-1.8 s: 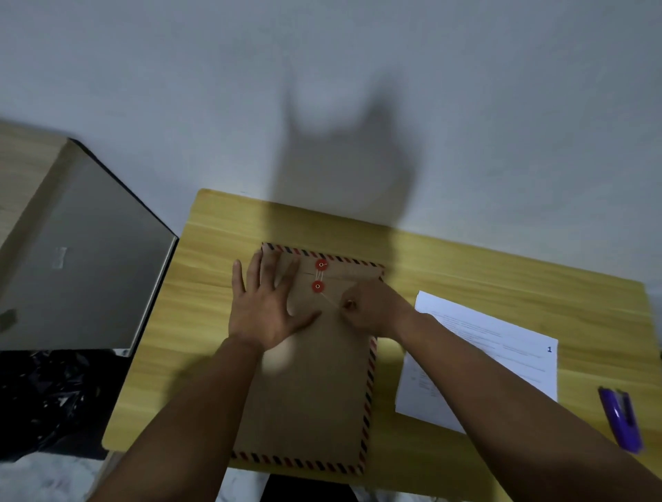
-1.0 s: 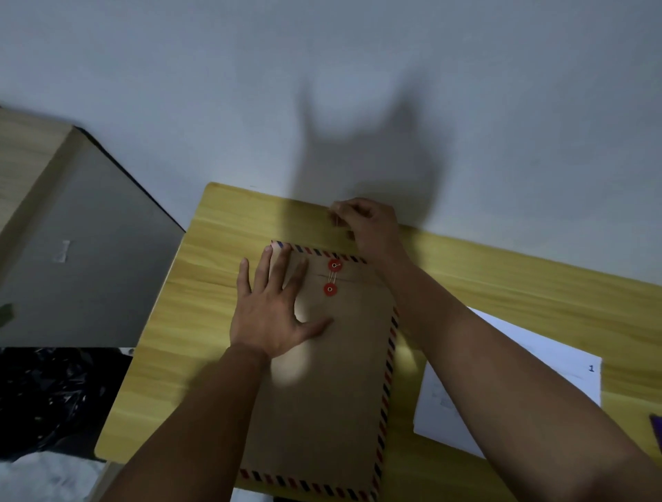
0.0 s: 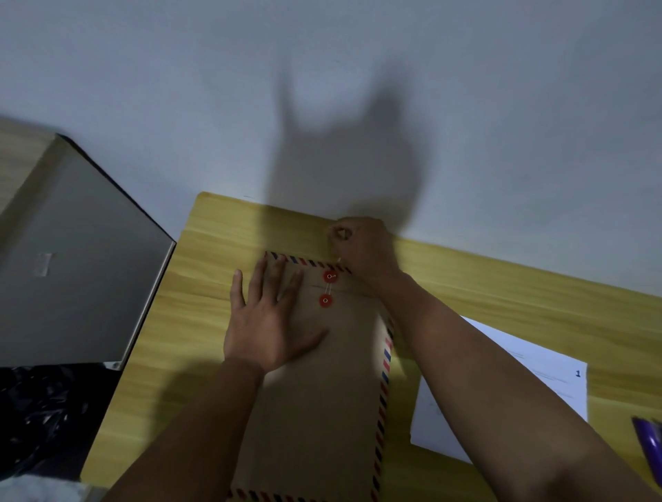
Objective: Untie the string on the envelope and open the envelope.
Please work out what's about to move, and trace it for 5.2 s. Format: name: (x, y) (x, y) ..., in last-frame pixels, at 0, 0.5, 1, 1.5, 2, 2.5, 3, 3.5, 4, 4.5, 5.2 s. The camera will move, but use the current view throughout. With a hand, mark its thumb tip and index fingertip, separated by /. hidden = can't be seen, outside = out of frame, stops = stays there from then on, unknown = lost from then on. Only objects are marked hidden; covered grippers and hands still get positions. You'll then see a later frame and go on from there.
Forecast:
brown string-tie envelope with striped border: (313, 381) (313, 381) (313, 381) (313, 381) (313, 391) outside outside outside outside outside (483, 463)
left hand: (323, 327)/(296, 270) (324, 326)/(295, 269) (325, 326)/(296, 271) (324, 328)/(287, 298) (322, 329)/(292, 267) (387, 342)/(351, 370) (419, 389)/(376, 412) (441, 438)/(408, 422) (496, 437)/(444, 433) (502, 373)/(472, 364) (503, 402)/(479, 318)
right hand: (333, 232)/(329, 233) (371, 266)/(372, 274) (317, 269)/(319, 276) (348, 296)/(354, 257) (361, 271)/(355, 274) (420, 333)/(411, 360) outside outside (544, 448)/(496, 446) (562, 380)/(559, 408) (558, 355)/(543, 312)

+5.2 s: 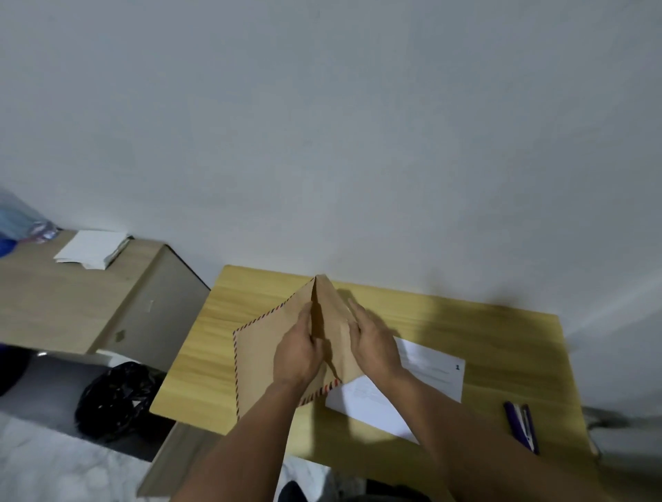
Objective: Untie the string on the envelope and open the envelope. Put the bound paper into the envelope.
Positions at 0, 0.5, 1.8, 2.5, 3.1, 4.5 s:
brown string-tie envelope with striped border: (288, 354) (282, 365) (286, 373) (283, 376) (286, 367) (303, 359)
bound white printed papers: (399, 386) (399, 386) (399, 383) (402, 363) (390, 227) (347, 298)
left hand: (317, 340)/(308, 303) (308, 346)/(301, 311) (316, 357)/(308, 324) (311, 357)/(302, 324) (314, 339)/(305, 309) (329, 324)/(317, 295)
right hand: (353, 321)/(350, 301) (348, 327)/(342, 312) (423, 402)/(473, 380) (453, 372)/(467, 340) (439, 188)/(412, 139) (373, 264)/(337, 227)

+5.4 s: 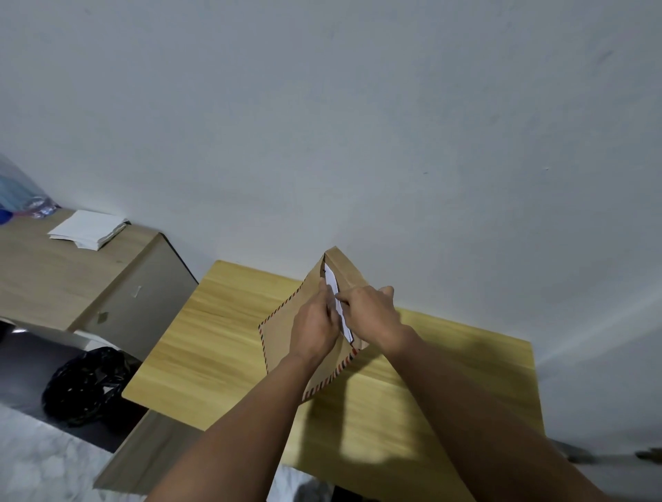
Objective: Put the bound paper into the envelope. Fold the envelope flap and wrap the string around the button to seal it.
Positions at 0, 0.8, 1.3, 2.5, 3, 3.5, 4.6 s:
brown string-tie envelope with striped border: (308, 333) (301, 347) (295, 342) (285, 379) (299, 375) stops
bound white printed papers: (337, 303) (323, 296) hidden hidden hidden hidden hidden
left hand: (329, 301)/(330, 309) (306, 307)/(289, 277) (269, 279)/(266, 265) (286, 329)/(286, 317) (297, 325)/(298, 302) stops
right hand: (355, 300)/(344, 313) (347, 295)/(330, 287) (319, 277)/(303, 280) (315, 345)/(320, 333) (324, 322)/(323, 310) (320, 313)/(324, 310) (321, 314)/(323, 310)

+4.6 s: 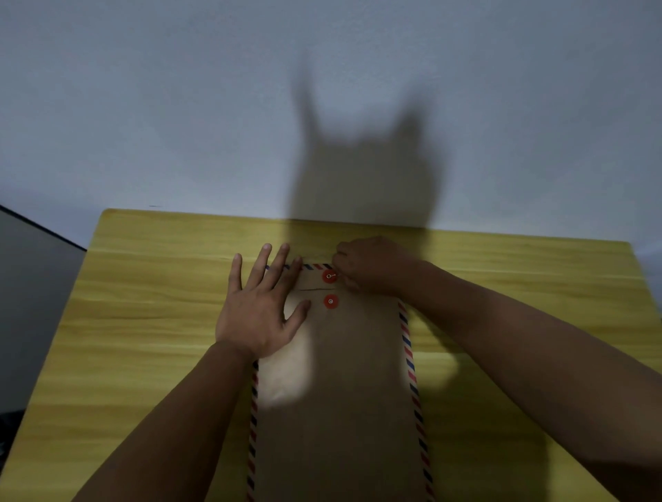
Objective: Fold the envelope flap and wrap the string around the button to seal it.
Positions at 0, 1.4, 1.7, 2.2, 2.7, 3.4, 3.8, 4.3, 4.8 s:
right hand: (342, 270)/(340, 262) (341, 247)/(337, 244) (350, 210)/(351, 207) (390, 290)/(379, 298) (401, 376)/(386, 351) (364, 317)/(367, 309) (351, 279)/(360, 307) (354, 300)/(351, 295) (352, 309)/(349, 313)

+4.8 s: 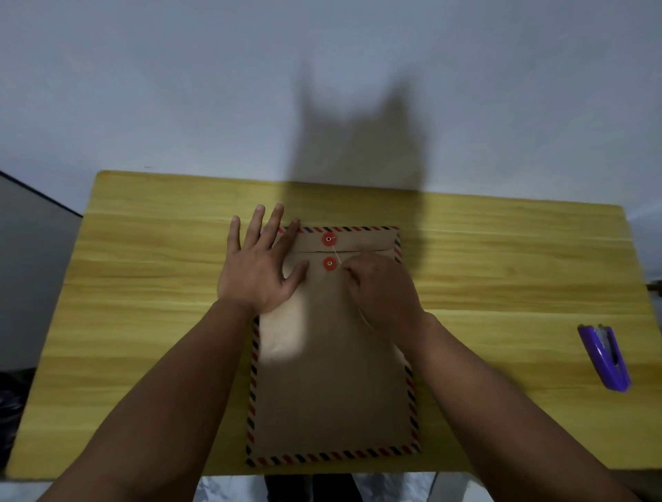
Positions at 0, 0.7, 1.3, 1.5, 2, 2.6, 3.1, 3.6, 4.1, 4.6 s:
left hand: (303, 259)/(293, 218) (289, 251)/(292, 221) stops
right hand: (348, 267)/(346, 273) (338, 270)/(335, 273) (330, 231)/(330, 239) (345, 229)/(346, 234) (311, 219)/(317, 222) (325, 273)/(329, 274) (334, 281)/(340, 287) (330, 281)/(334, 291) (335, 281)/(336, 283) (336, 285)/(336, 286)

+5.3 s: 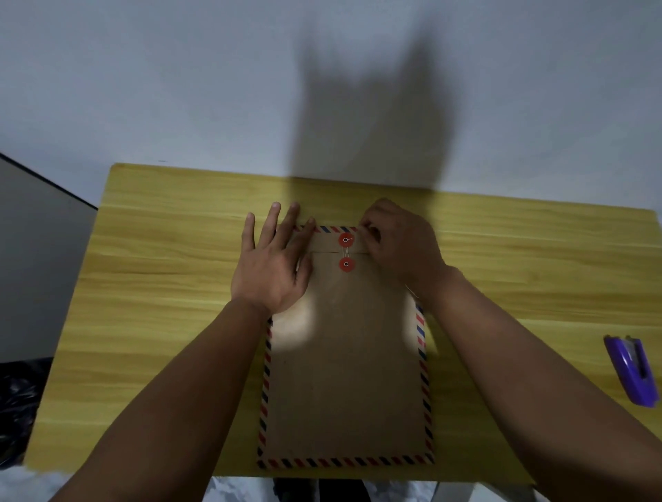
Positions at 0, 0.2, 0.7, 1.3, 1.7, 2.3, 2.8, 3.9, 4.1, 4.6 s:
right hand: (363, 226)/(367, 230) (334, 226)/(338, 227) (356, 227)/(358, 229) (366, 272)/(367, 274) (364, 289)/(372, 296) (362, 289)/(361, 283) (334, 260)/(332, 260) (354, 231)/(363, 230) (362, 241)/(373, 240) (384, 219)/(386, 224)

